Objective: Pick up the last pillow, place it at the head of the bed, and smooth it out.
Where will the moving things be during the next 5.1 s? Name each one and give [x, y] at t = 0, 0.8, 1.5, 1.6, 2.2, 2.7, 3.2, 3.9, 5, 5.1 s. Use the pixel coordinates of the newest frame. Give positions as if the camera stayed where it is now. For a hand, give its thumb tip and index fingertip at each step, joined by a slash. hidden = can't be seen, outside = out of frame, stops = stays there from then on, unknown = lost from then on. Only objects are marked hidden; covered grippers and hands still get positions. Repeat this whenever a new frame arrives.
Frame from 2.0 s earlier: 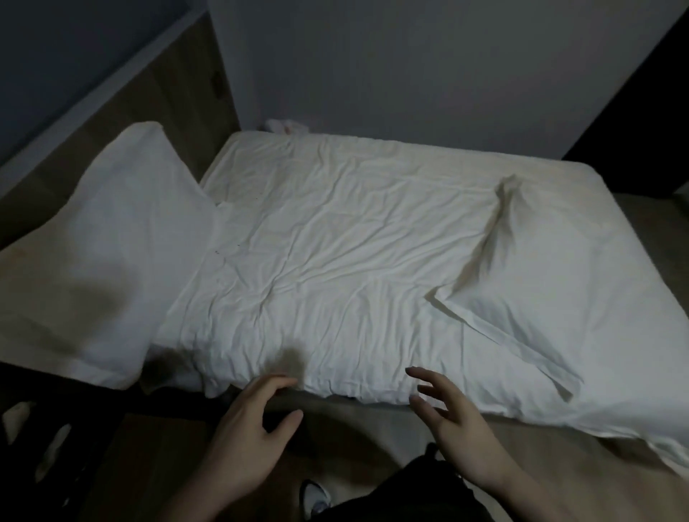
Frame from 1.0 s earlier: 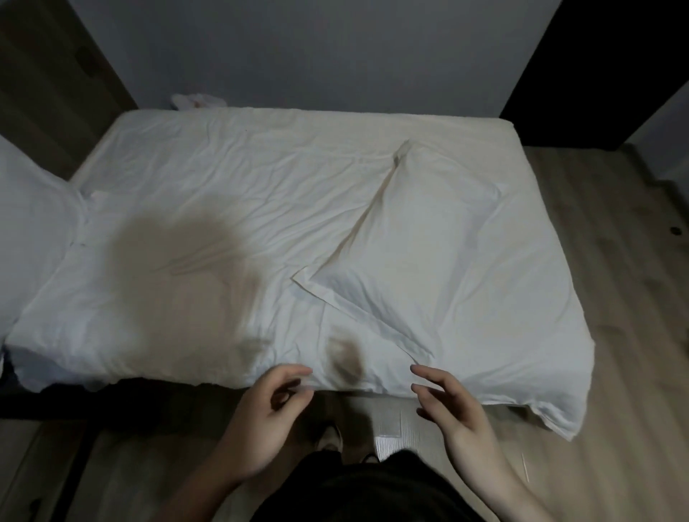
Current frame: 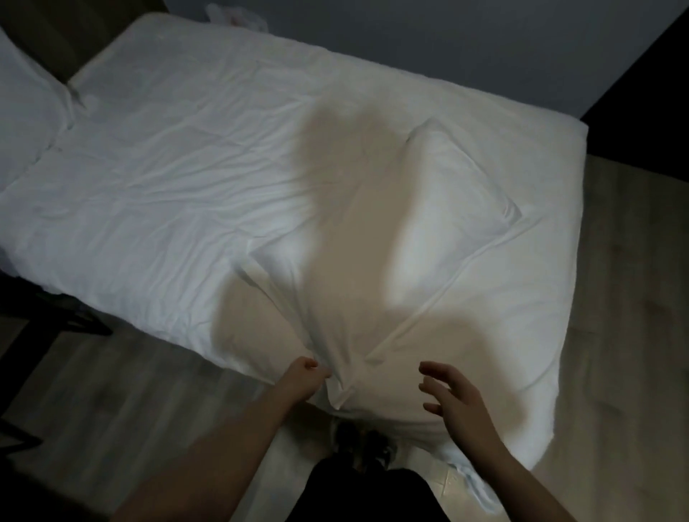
white pillow: [379, 253] [380, 249] [439, 387] [451, 436] [554, 442] [673, 417] [679, 338] [649, 163] [624, 45] [611, 31]
left hand: [332, 372]/[316, 369] [381, 319]/[365, 313] outside outside outside outside outside outside outside outside
right hand: [424, 381]/[418, 369] [444, 373]/[468, 314] [644, 408]/[679, 435] [651, 471]/[662, 472] outside outside outside outside outside outside

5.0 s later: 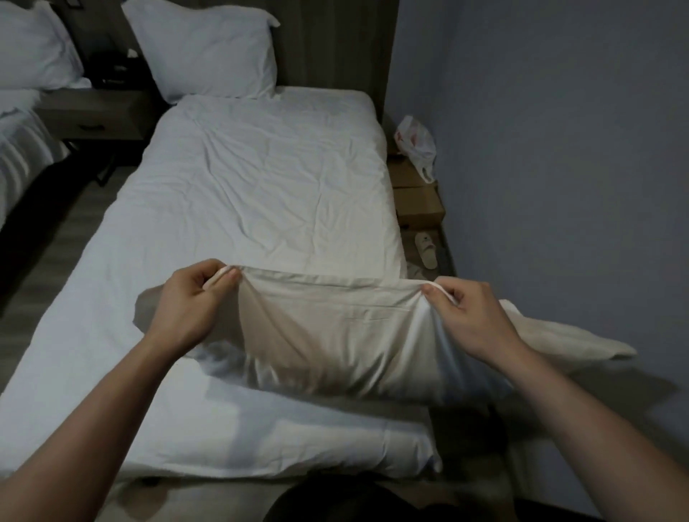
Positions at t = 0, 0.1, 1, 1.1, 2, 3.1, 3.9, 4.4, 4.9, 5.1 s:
white pillow: [350, 336] [360, 306] [448, 242] [439, 230] [368, 122] [340, 119] [326, 101] [340, 125] [337, 154] [338, 152]
left hand: [237, 268]/[228, 296] [248, 258]/[239, 286] [353, 223]/[362, 247] [348, 214]/[359, 236] [302, 109]/[308, 126] [348, 149]/[351, 151] [298, 118]/[306, 122] [326, 146]/[331, 148] [297, 173]/[290, 203] [297, 171]/[298, 201]
right hand: [426, 281]/[447, 309] [430, 258]/[449, 283] [447, 171]/[471, 174] [438, 165]/[461, 168] [371, 85]/[389, 84] [368, 118]/[380, 114] [339, 91]/[349, 85] [333, 100]/[331, 102] [328, 122]/[331, 116] [331, 116]/[336, 117]

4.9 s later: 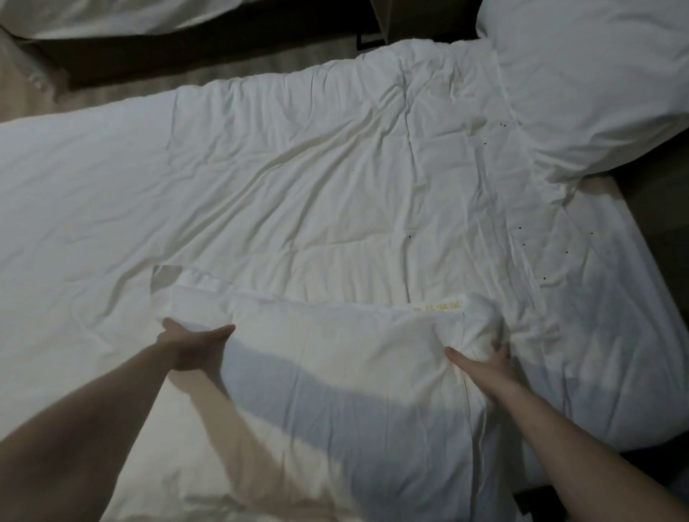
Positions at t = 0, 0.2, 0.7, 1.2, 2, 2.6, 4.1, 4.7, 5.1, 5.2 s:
white pillow: [323, 404] [317, 410] [365, 428] [548, 443] outside outside outside outside outside outside
left hand: [236, 330]/[182, 333] [217, 334]/[185, 349] [239, 296]/[222, 304] [407, 207]/[367, 209] outside/[677, 149] outside/[660, 188] outside outside outside outside
right hand: [448, 350]/[503, 342] [453, 361]/[491, 360] [607, 434]/[650, 436] outside outside outside outside outside outside outside

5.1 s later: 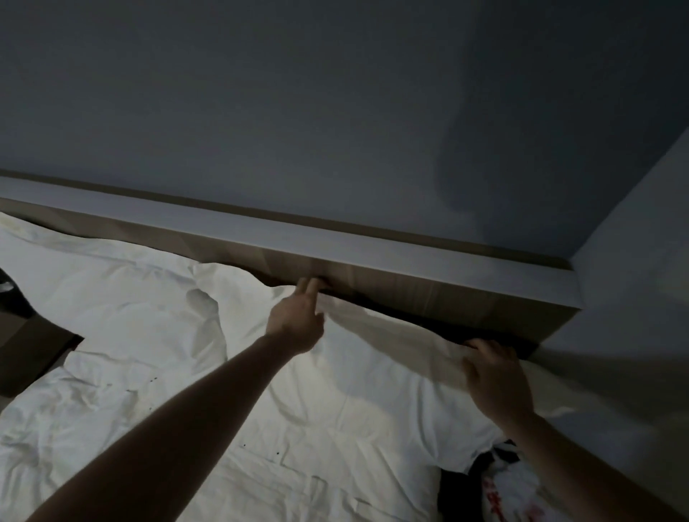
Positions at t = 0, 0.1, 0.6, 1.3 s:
left hand: [327, 312]/[324, 286] [346, 320]/[347, 290] [371, 336]/[372, 302] [340, 355]/[333, 322]
right hand: [474, 363]/[471, 359] [496, 372]/[496, 366] [528, 343]/[520, 350] [482, 357]/[483, 342]

